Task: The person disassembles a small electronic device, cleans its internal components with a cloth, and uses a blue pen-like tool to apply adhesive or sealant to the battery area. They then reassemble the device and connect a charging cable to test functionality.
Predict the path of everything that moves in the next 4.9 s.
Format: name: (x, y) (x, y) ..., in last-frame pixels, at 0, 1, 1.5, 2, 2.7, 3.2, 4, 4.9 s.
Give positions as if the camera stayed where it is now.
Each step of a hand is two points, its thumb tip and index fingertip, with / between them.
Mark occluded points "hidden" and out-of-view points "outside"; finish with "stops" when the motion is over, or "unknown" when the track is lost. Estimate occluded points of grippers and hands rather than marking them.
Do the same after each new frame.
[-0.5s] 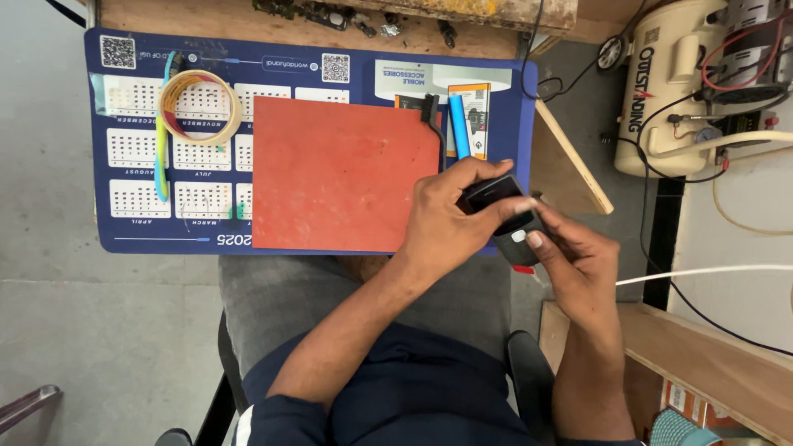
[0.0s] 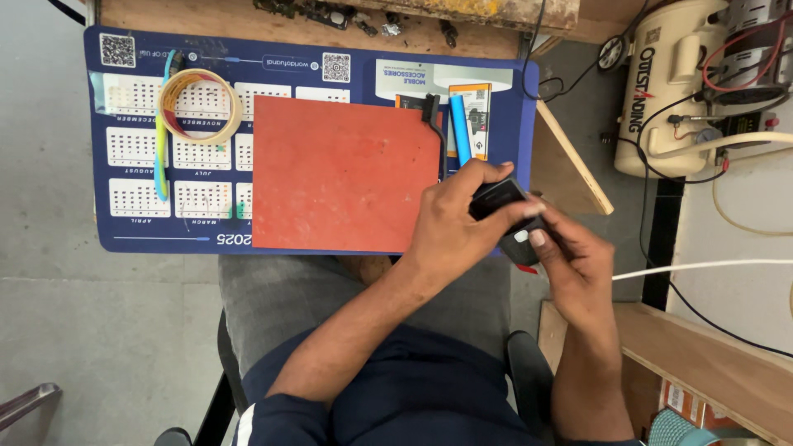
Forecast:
black keypad phone: (512, 221) (534, 219) (530, 218) (507, 218) (509, 209) (518, 202) (546, 200) (559, 176)
white charging cable: (700, 265) (692, 277) (686, 280) (694, 290) (695, 267) (703, 270) (744, 255) (737, 274)
left hand: (529, 207)/(501, 185) (526, 224)/(532, 158) (536, 221)/(528, 160) (493, 174)/(499, 152) (491, 175)/(493, 138) (512, 200)/(508, 129) (529, 230)/(513, 129) (530, 221)/(529, 143)
right hand: (524, 237)/(530, 196) (508, 239)/(542, 191) (505, 241)/(537, 191) (523, 255)/(537, 186) (520, 250)/(531, 193) (551, 237)/(542, 192) (542, 238)/(573, 188) (547, 227)/(579, 174)

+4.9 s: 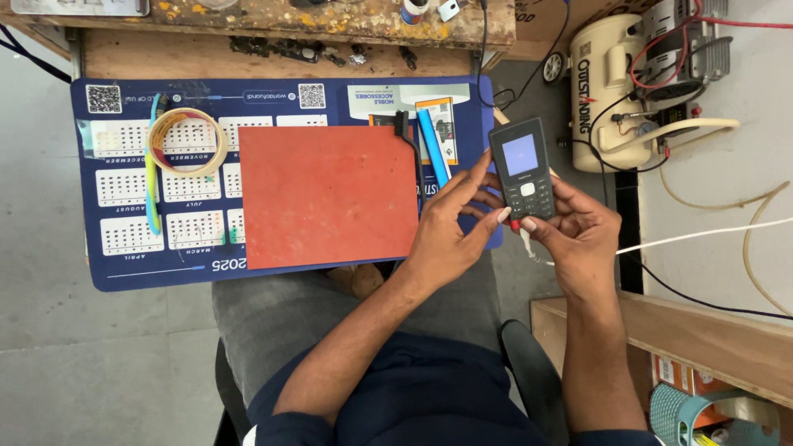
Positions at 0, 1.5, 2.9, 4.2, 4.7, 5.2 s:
black keypad phone: (524, 172) outside hidden hidden hidden hidden
white charging cable: (688, 235) (733, 377) hidden hidden hidden hidden
left hand: (505, 215)/(493, 145) (390, 185)/(400, 159) (358, 206)/(356, 181) (366, 213)/(361, 179) (364, 211)/(359, 176) (358, 206)/(355, 177)
right hand: (521, 220)/(541, 170) outside (511, 184)/(518, 175) unknown

